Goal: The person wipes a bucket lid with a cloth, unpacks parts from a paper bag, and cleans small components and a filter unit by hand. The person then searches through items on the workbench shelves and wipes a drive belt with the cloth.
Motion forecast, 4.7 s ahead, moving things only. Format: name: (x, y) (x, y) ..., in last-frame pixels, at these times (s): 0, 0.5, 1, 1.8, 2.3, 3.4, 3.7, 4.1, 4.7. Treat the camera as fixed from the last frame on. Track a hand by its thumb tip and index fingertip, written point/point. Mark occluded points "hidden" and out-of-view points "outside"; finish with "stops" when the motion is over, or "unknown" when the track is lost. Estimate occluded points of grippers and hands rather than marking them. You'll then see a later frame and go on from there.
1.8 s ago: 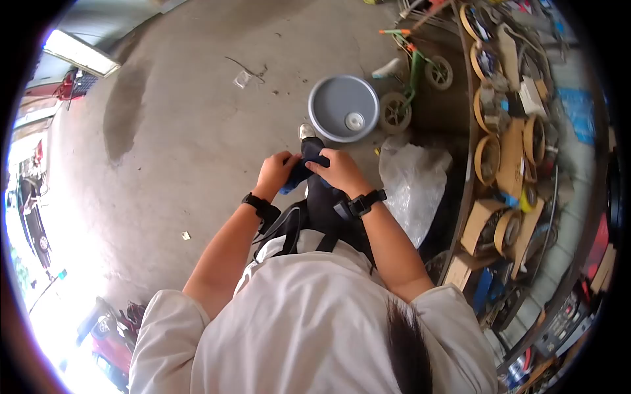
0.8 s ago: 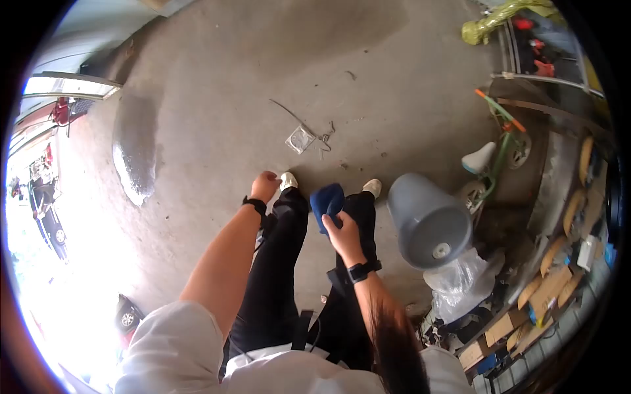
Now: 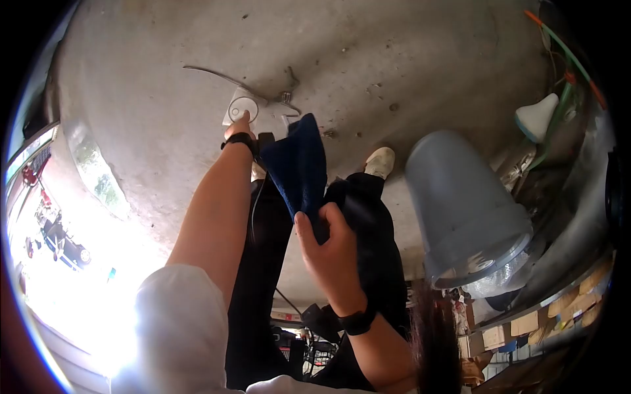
blue cloth: (299, 169) (330, 173) (349, 166) (300, 171) (326, 124) (377, 202) (304, 171) (346, 170) (389, 166)
small clear plastic bag of rings: (243, 107) (291, 172) (330, 175) (322, 163) (345, 157) (396, 192) (325, 200) (335, 200) (392, 192)
thin hooked metal wire: (237, 83) (237, 83) (237, 83) (276, 144) (390, 144) (436, 205) (349, 194) (344, 212) (411, 198)
left hand: (259, 136)/(245, 121) (291, 185)/(291, 180) (272, 120)/(272, 115) (280, 160)/(275, 160) (329, 202)/(328, 194) (376, 141)/(369, 142) (314, 203)/(309, 199) (324, 213)/(318, 207) (331, 134)/(327, 130)
right hand: (301, 217)/(314, 227) (282, 223)/(306, 184) (330, 201)/(336, 202) (327, 185)/(335, 183) (347, 180)/(350, 182) (405, 206)/(398, 208) (326, 215)/(328, 215) (333, 211)/(336, 216) (408, 201)/(400, 198)

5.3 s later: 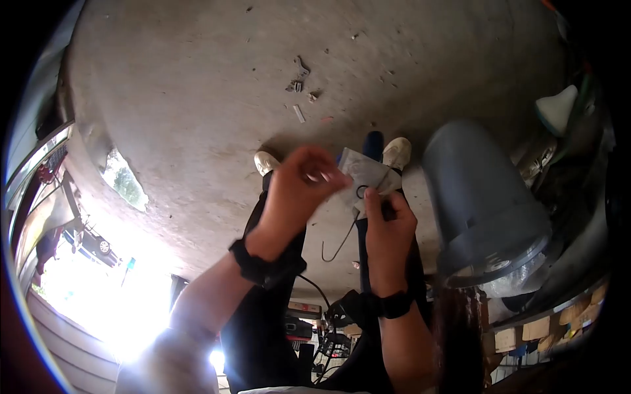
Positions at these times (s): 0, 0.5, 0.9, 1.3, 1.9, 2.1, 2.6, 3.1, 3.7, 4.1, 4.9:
blue cloth: (373, 146) (357, 144) (356, 130) (369, 125) (323, 369) hidden hidden outside outside outside (520, 368)
small clear plastic bag of rings: (368, 177) (347, 171) (361, 168) (375, 161) outside hidden hidden outside outside outside (531, 373)
thin hooked metal wire: (375, 189) (364, 190) (373, 201) (392, 184) outside outside hidden outside outside outside hidden
small metal lever bracket: (298, 78) (298, 78) (298, 78) (293, 81) (168, 217) outside hidden hidden outside outside (521, 378)
left hand: (344, 180)/(330, 164) (355, 194)/(353, 175) (295, 89)/(280, 82) (302, 93)/(290, 93) (189, 245)/(182, 234) outside unknown
right hand: (370, 194)/(368, 194) (360, 190)/(352, 190) (378, 181)/(369, 181) (388, 178)/(376, 183) (399, 393)/(391, 378) unknown

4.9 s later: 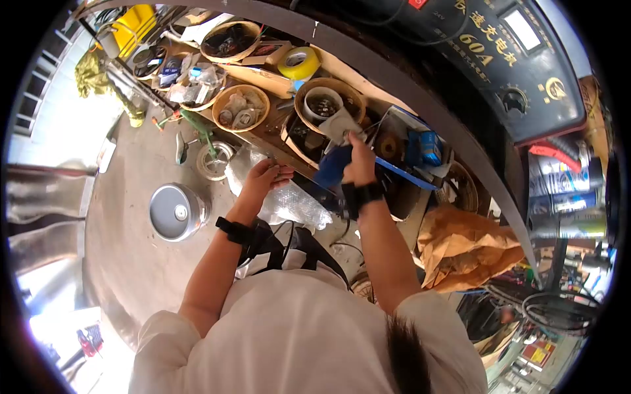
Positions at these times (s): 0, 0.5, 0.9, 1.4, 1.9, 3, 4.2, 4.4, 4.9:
blue cloth: (333, 165) (327, 135) (346, 164) (327, 172) (327, 161) (361, 169) (333, 186) (346, 185) (374, 224)
small clear plastic bag of rings: (340, 126) (325, 105) stops
small metal lever bracket: (277, 165) (263, 148) (301, 133) (318, 150) (309, 156) (315, 165) (307, 165) (324, 159) (425, 232)
left hand: (277, 166)/(285, 165) (267, 149)/(269, 148) (301, 139)/(299, 132) (314, 161)/(316, 146) (306, 164)/(299, 152) (311, 157)/(313, 144) (305, 165)/(311, 172) (312, 168)/(317, 170) (428, 236)/(423, 231)
right hand: (352, 136)/(350, 134) (338, 119)/(342, 104) (374, 147)/(356, 144) (333, 176)/(330, 163) (334, 159)/(332, 146) (352, 171)/(360, 157) (347, 186)/(349, 167) (342, 198)/(341, 180) (383, 212)/(381, 200)

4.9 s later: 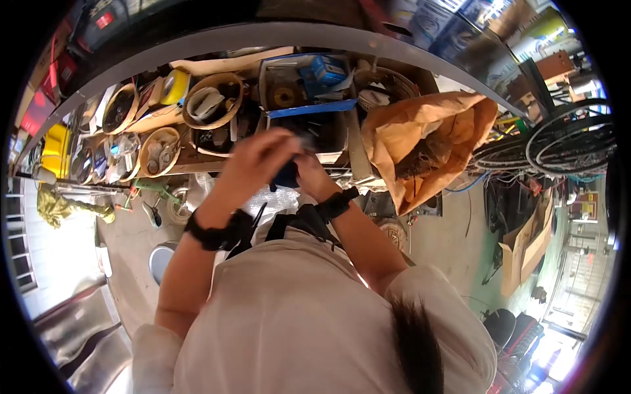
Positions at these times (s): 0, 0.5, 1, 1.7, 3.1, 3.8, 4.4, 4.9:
blue cloth: (288, 171) (337, 173) (286, 166) (271, 169) (252, 131) (286, 142) (298, 129) (235, 106)
small metal lever bracket: (303, 144) (357, 144) (263, 159) (246, 176) (163, 160) hidden hidden hidden
left hand: (293, 144)/(295, 144) (359, 145)/(366, 132) (263, 165)/(254, 141) (253, 177)/(246, 168) (159, 159)/(163, 162) (195, 117)/(190, 111) (205, 106)/(202, 100) (202, 104)/(209, 96)
right hand: (288, 156)/(279, 145) (350, 159)/(341, 141) (290, 164)/(281, 146) (269, 160)/(261, 157) (278, 122)/(282, 95) (277, 151)/(286, 121) (313, 120)/(306, 104) (222, 116)/(219, 103)

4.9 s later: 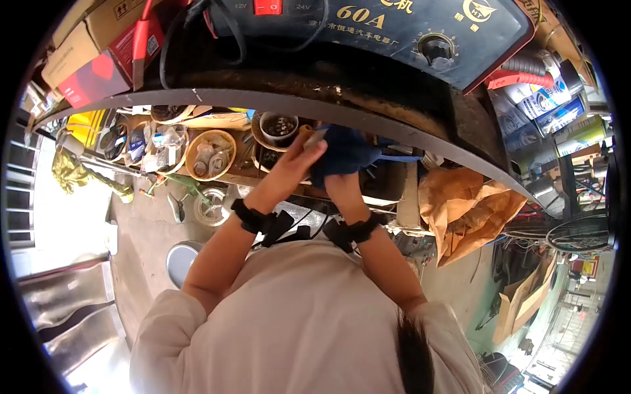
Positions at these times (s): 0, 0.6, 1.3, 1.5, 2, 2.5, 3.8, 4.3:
blue cloth: (343, 154) (341, 152) (320, 173) (318, 147) (306, 179) (276, 167) (286, 147) (330, 136)
small clear plastic bag of rings: (315, 138) (285, 143) (305, 151) (286, 139) (279, 152) (241, 128) (260, 155) (193, 197)
left hand: (322, 149)/(323, 138) (273, 155)/(268, 130) (243, 144)/(271, 120) (279, 154)/(270, 135) (261, 154)/(255, 134) (232, 142)/(257, 125) (258, 186)/(257, 172) (184, 194)/(189, 189)
right hand: (327, 160)/(326, 145) (325, 147)/(320, 135) (320, 136)/(310, 125) (307, 141)/(309, 125) (309, 153)/(299, 136) (255, 166)/(249, 145) (265, 160)/(269, 145) (319, 145)/(329, 121)

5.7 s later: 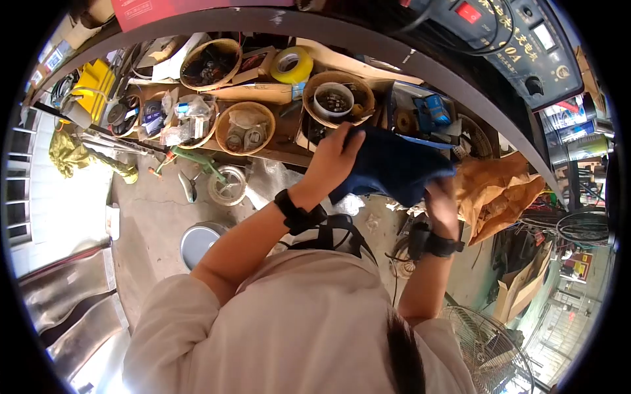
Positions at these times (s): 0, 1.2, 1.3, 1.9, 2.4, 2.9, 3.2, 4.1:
blue cloth: (391, 165) (420, 191) (428, 195) (383, 169) (380, 168) (375, 210) (353, 238) (409, 237)
thin hooked metal wire: hidden hidden hidden (333, 162) (281, 180) hidden hidden (341, 262)
left hand: (364, 136)/(354, 132) (295, 94)/(289, 81) (282, 96)/(277, 88) (325, 149)/(323, 151) (224, 203)/(227, 207) (244, 216)/(238, 213) (327, 239)/(328, 231) (322, 263)/(311, 266)
right hand: (430, 182)/(426, 160) (419, 189)/(420, 173) (418, 191)/(419, 176) (369, 169)/(369, 151) (365, 158)/(364, 149) (359, 212)/(366, 189) (322, 236)/(323, 210) (423, 227)/(417, 213)

